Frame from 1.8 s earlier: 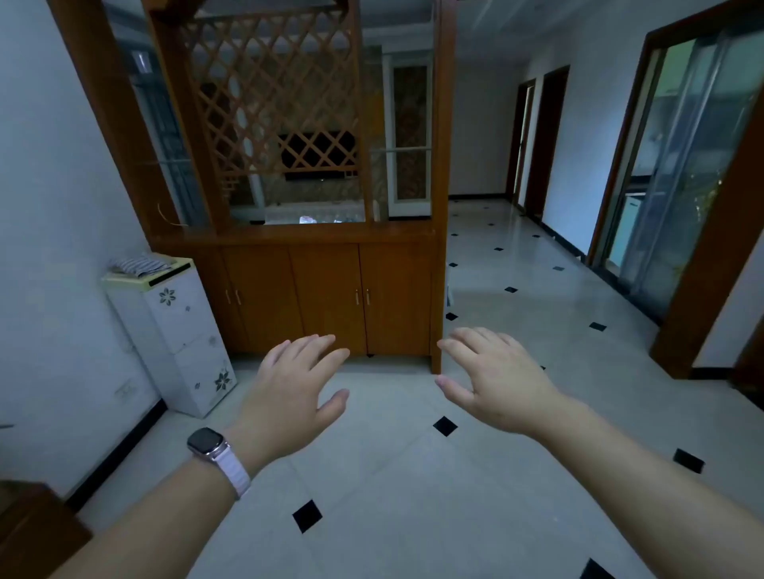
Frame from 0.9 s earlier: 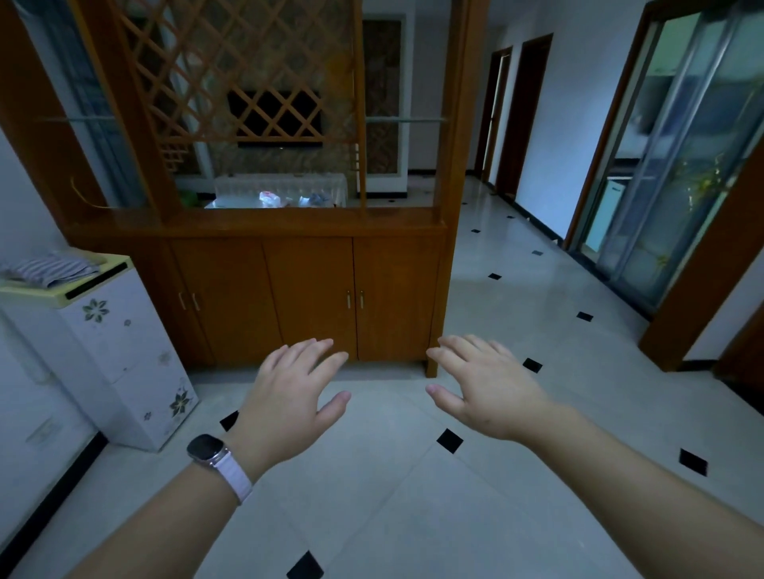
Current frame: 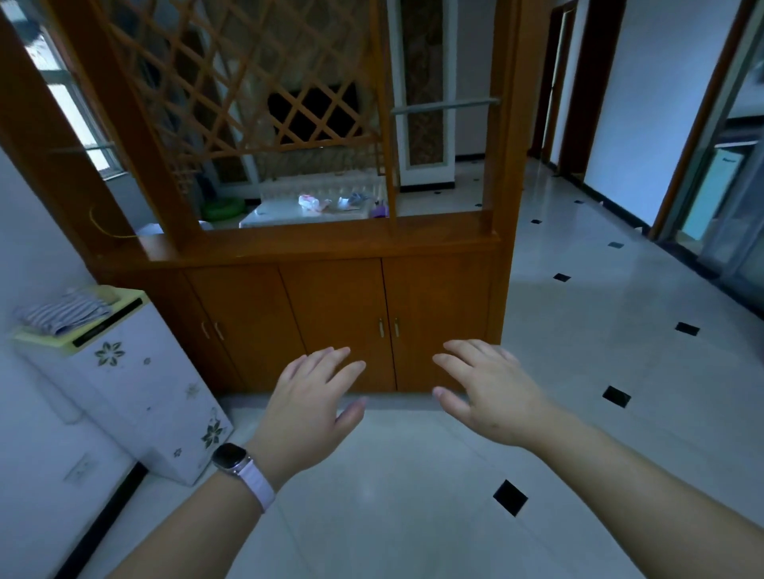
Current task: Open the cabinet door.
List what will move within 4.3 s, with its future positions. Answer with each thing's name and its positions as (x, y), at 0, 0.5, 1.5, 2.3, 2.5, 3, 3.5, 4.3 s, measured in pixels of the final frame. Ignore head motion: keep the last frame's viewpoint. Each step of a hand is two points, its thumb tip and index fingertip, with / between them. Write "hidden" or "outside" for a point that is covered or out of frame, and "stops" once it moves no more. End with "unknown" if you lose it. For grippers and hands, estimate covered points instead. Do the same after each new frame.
left hand: (364, 398)/(359, 369) (386, 336)/(379, 319) (334, 284)/(337, 275) (363, 292)/(363, 297) (374, 308)/(373, 309) (383, 322)/(381, 324) (385, 326)/(384, 324) (369, 354)/(368, 350)
right hand: (435, 388)/(434, 356) (446, 319)/(439, 301) (363, 277)/(373, 271) (384, 293)/(392, 298) (389, 302)/(394, 302) (392, 323)/(398, 325) (392, 324)/(393, 325) (399, 354)/(404, 353)

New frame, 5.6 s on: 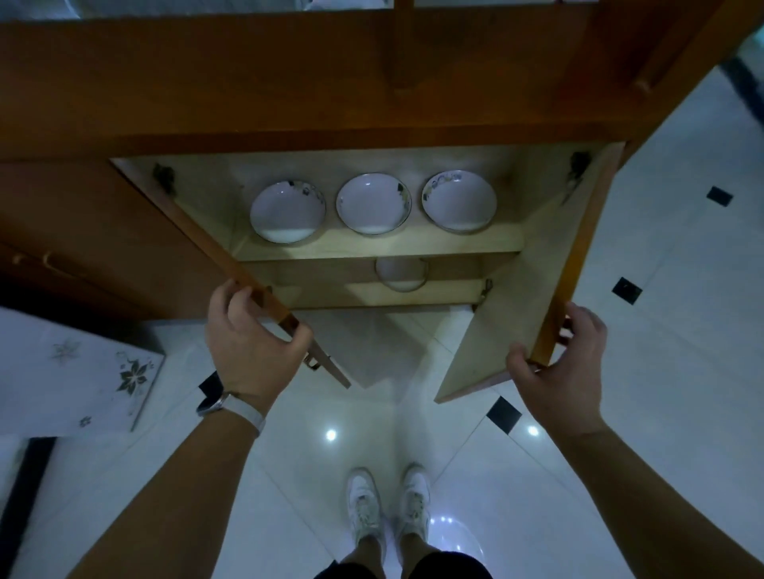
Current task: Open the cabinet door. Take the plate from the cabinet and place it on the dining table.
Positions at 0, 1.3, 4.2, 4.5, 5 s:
wooden cabinet door: (245, 281) (166, 295) stops
wooden cabinet door: (543, 286) (580, 313) stops
white plate with cartoon rim: (288, 211) (288, 211) (284, 217) (289, 222) (314, 241)
left hand: (301, 319)/(259, 295) (247, 369)/(238, 324) (259, 231)/(262, 231) (256, 233)/(258, 223) (278, 266)/(274, 238)
right hand: (512, 346)/(557, 306) (532, 369)/(534, 341) (313, 234)/(305, 228) (323, 240)/(323, 232) (364, 260)/(358, 251)

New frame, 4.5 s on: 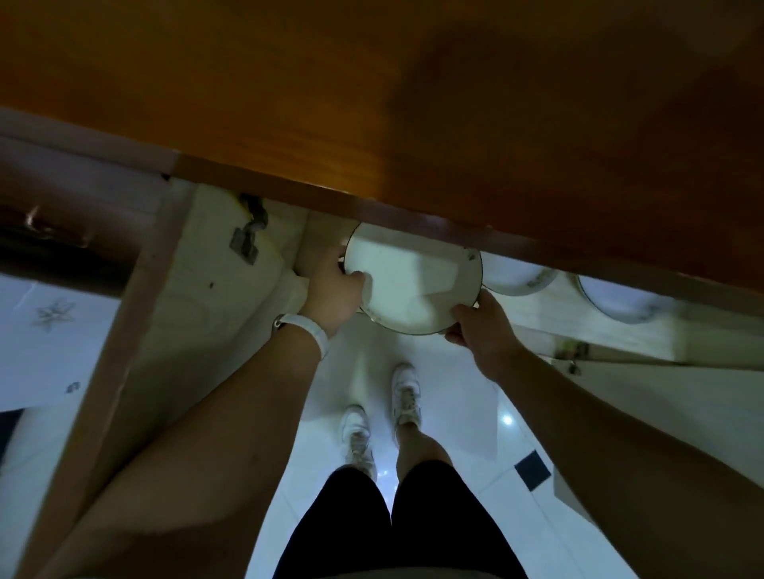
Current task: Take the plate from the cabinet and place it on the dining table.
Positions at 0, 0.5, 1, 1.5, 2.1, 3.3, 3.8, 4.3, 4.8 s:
white plate with cartoon rim: (413, 275) (528, 431) outside hidden hidden hidden hidden hidden hidden
left hand: (359, 275)/(364, 257) (423, 409)/(427, 359) outside unknown
right hand: (457, 316)/(453, 295) (584, 462)/(569, 433) outside unknown

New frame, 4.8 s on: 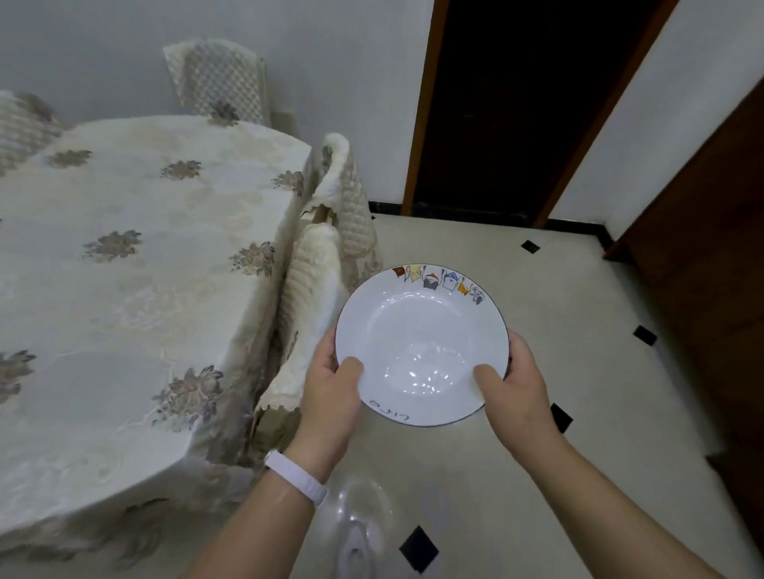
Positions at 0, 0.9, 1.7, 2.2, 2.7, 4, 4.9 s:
white plate with cartoon rim: (421, 345) (496, 187) (523, 134) (474, 80) (442, 73) (357, 55) (247, 61)
left hand: (357, 364)/(364, 315) (447, 204)/(454, 174) (485, 150)/(486, 131) (444, 96)/(448, 78) (415, 90)/(419, 72) (348, 71)/(334, 62) (249, 85)/(229, 73)
right hand: (481, 374)/(479, 328) (529, 216)/(526, 193) (547, 163)/(548, 141) (496, 102)/(497, 87) (462, 90)/(461, 77) (373, 63)/(362, 51) (263, 60)/(246, 55)

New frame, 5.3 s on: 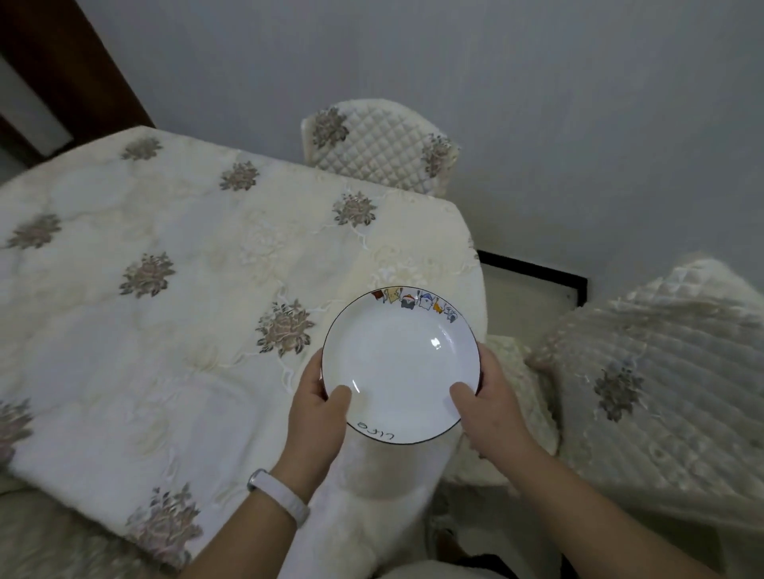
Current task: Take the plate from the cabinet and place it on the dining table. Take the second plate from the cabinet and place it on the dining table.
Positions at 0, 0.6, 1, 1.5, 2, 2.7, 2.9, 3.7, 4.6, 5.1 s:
white plate with cartoon rim: (401, 364) (435, 281) (431, 246) (419, 235) (417, 234) (429, 222) (429, 222) hidden hidden hidden
left hand: (344, 393)/(347, 342) (393, 313)/(389, 274) (395, 274)/(393, 241) (388, 254)/(381, 237) (385, 251)/(375, 235) (371, 283)/(364, 265) (361, 288)/(344, 275) outside unknown
right hand: (458, 392)/(454, 345) (477, 301)/(469, 270) (469, 267)/(463, 243) (453, 251)/(450, 234) (449, 250)/(447, 239) (457, 246)/(447, 242) (428, 269)/(417, 258) outside unknown

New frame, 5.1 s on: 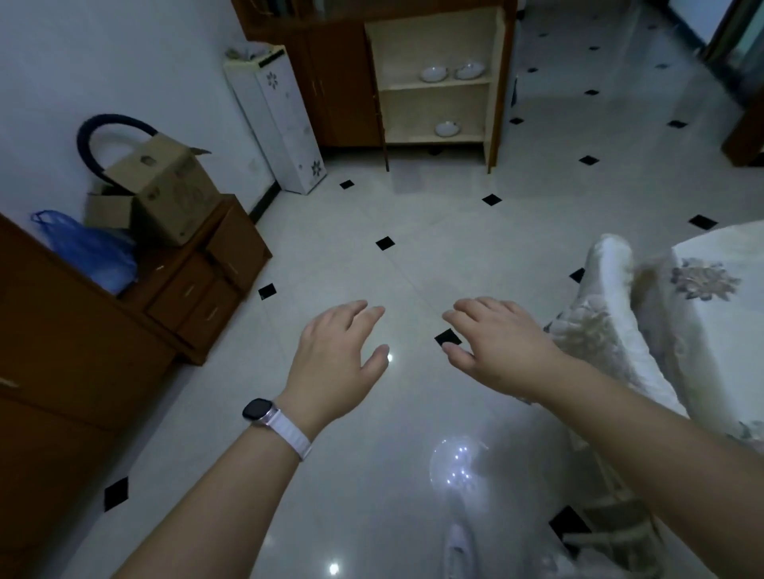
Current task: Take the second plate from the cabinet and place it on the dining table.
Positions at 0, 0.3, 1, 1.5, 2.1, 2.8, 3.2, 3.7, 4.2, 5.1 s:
left hand: (381, 347)/(373, 314) (353, 300)/(348, 275) (278, 188)/(285, 176) (287, 150)/(293, 141) (314, 90)/(317, 84) (345, 64)/(349, 59) (357, 44)/(362, 43) (391, 36)/(394, 35) (413, 22)/(414, 23) (412, 31)/(411, 38)
right hand: (448, 346)/(455, 327) (412, 294)/(420, 276) (314, 178)/(328, 168) (313, 142)/(330, 144) (341, 83)/(349, 81) (369, 50)/(379, 51) (380, 32)/(390, 32) (415, 25)/(423, 29) (436, 10)/(443, 19) (434, 22)/(441, 31)

